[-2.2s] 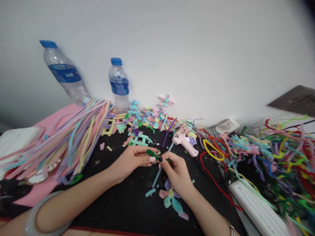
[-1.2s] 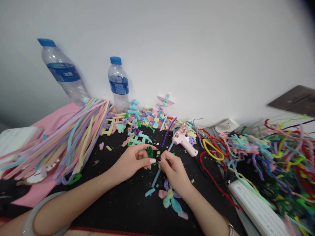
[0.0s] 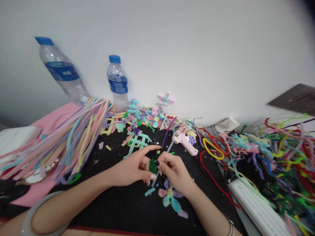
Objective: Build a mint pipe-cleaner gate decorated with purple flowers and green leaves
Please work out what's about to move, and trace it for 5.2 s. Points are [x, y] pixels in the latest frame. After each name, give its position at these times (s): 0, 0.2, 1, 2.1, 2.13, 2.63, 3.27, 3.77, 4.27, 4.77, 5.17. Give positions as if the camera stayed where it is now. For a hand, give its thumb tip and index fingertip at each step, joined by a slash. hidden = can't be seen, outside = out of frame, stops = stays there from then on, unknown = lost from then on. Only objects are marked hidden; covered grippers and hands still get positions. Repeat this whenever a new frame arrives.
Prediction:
dark green pipe-cleaner piece: [153, 167] [153, 169] [157, 160] [148, 141] [148, 141] [150, 141] [148, 140] [144, 139] stops
scissors with yellow and red handles: [210, 144] [210, 144] [210, 144] [210, 144] [210, 144] [208, 142] [218, 134] [210, 147] [191, 157] [171, 168] [169, 167]
left hand: [156, 178]/[160, 148] [155, 183]/[161, 150] [155, 162]/[155, 164] [148, 146]/[143, 145] [148, 146]/[143, 145] [148, 146]/[145, 144] [148, 145]/[143, 147] [145, 143]/[138, 148] [146, 145]/[140, 149] [145, 146]/[142, 150] [143, 144]/[142, 148]
right hand: [158, 162]/[160, 171] [154, 166]/[157, 171] [160, 156]/[163, 162] [187, 147]/[186, 145] [191, 146]/[190, 142] [213, 150]/[217, 144] [212, 147]/[209, 143] [217, 151]/[194, 158] unknown

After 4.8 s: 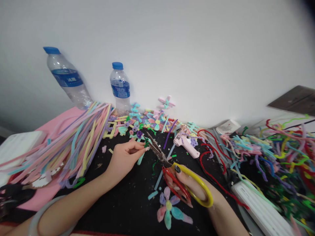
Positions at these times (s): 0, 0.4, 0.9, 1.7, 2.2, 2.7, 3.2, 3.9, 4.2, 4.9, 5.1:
dark green pipe-cleaner piece: [147, 143] [146, 143] [147, 140] [158, 164] [164, 158] [160, 161] [160, 160] [158, 160] [156, 161] stops
scissors with yellow and red handles: [173, 170] [172, 170] [188, 150] [205, 145] stops
left hand: [147, 149]/[144, 153] [145, 147]/[144, 151] [148, 146]/[142, 149] [159, 169]/[153, 168] [155, 163]/[155, 162] [156, 162]/[158, 159] [157, 162]/[157, 159] [155, 156]/[155, 153] [153, 153]/[154, 149] [157, 161]/[161, 156] [158, 160]/[158, 157]
right hand: [175, 169]/[175, 187] [168, 168]/[177, 186] [182, 156]/[183, 159] [163, 167]/[162, 163] [175, 153]/[177, 157] [169, 157]/[172, 159] [167, 159]/[166, 155] [166, 164]/[168, 165] [165, 166]/[164, 169] [168, 167]/[160, 171] [168, 165]/[161, 169]

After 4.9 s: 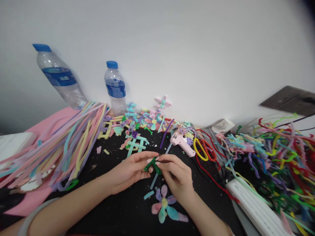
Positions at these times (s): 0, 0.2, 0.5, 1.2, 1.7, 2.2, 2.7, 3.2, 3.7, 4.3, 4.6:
dark green pipe-cleaner piece: [153, 164] [153, 163] [155, 159] [158, 163] [156, 162] [155, 163] [157, 169] [158, 162] [156, 176] [157, 173] [158, 172]
left hand: [153, 160]/[156, 155] [154, 159]/[154, 156] [154, 160]/[154, 156] [156, 166]/[154, 166] [157, 168]/[152, 166] [154, 167]/[152, 169] [157, 176]/[155, 179] [155, 164]/[154, 171] [155, 180]/[151, 186] [156, 176]/[152, 181] [156, 176]/[151, 181]
right hand: [163, 166]/[156, 171] [164, 165]/[157, 169] [166, 162]/[160, 166] [166, 159]/[161, 161] [162, 164]/[156, 165] [163, 165]/[158, 162] [160, 165]/[162, 174] [159, 164]/[162, 159] [157, 177]/[159, 180] [155, 173]/[157, 177] [156, 172]/[159, 180]

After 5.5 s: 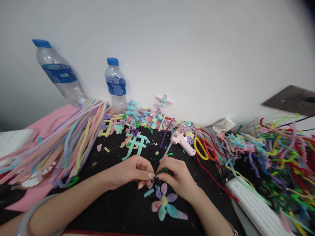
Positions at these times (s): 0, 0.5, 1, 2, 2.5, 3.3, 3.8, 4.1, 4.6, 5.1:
dark green pipe-cleaner piece: [158, 173] [159, 168] [152, 155] [149, 155] [150, 158] [150, 157] [151, 158] [150, 164] [153, 170] [155, 166]
left hand: [156, 176]/[151, 181] [156, 167]/[154, 174] [154, 157]/[151, 161] [154, 156]/[149, 154] [153, 156]/[150, 157] [152, 155]/[150, 156] [149, 152]/[152, 155] [153, 157]/[150, 162] [157, 167]/[151, 173] [156, 163]/[155, 165]
right hand: [156, 175]/[158, 178] [158, 160]/[163, 170] [152, 171]/[154, 169] [157, 167]/[156, 175] [160, 169]/[163, 178] [163, 160]/[166, 167] [164, 162]/[166, 168] [164, 162]/[166, 169] [164, 162]/[166, 168] [169, 156]/[170, 165]

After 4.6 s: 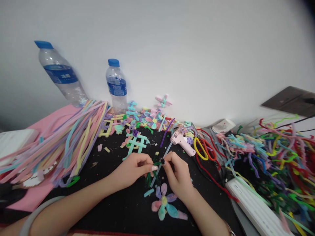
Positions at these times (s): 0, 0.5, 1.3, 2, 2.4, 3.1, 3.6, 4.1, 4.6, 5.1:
dark green pipe-cleaner piece: [153, 170] [155, 166] [156, 159] [155, 154] [155, 156] [151, 150] [156, 159] [155, 162] [156, 158] [156, 162]
left hand: [157, 167]/[151, 173] [156, 163]/[154, 165] [156, 160]/[154, 158] [154, 158]/[153, 161] [155, 160]/[152, 167] [149, 151]/[146, 160] [155, 161]/[151, 170] [156, 168]/[151, 177] [154, 162]/[153, 169] [152, 165]/[151, 175]
right hand: [164, 162]/[165, 168] [169, 156]/[170, 165] [162, 159]/[164, 169] [159, 160]/[160, 157] [158, 159]/[159, 160] [179, 148]/[174, 154] [159, 163]/[161, 168] [157, 164]/[158, 163] [157, 161]/[157, 160] [158, 164]/[156, 164]

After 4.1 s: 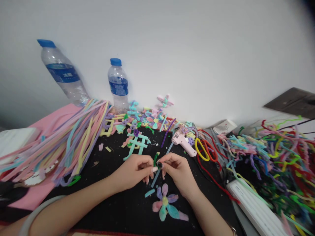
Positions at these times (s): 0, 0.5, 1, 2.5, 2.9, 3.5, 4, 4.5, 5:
left hand: [157, 169]/[152, 177] [155, 162]/[154, 169] [153, 166]/[152, 175] [154, 163]/[157, 161] [153, 159]/[155, 155] [152, 159]/[149, 169] [155, 163]/[151, 174] [156, 162]/[154, 173] [155, 160]/[155, 170]
right hand: [158, 164]/[159, 164] [159, 162]/[159, 161] [159, 165]/[157, 164] [161, 158]/[161, 164] [161, 157]/[162, 164] [161, 158]/[161, 165] [160, 158]/[161, 166] [160, 158]/[160, 166] [161, 159]/[161, 170]

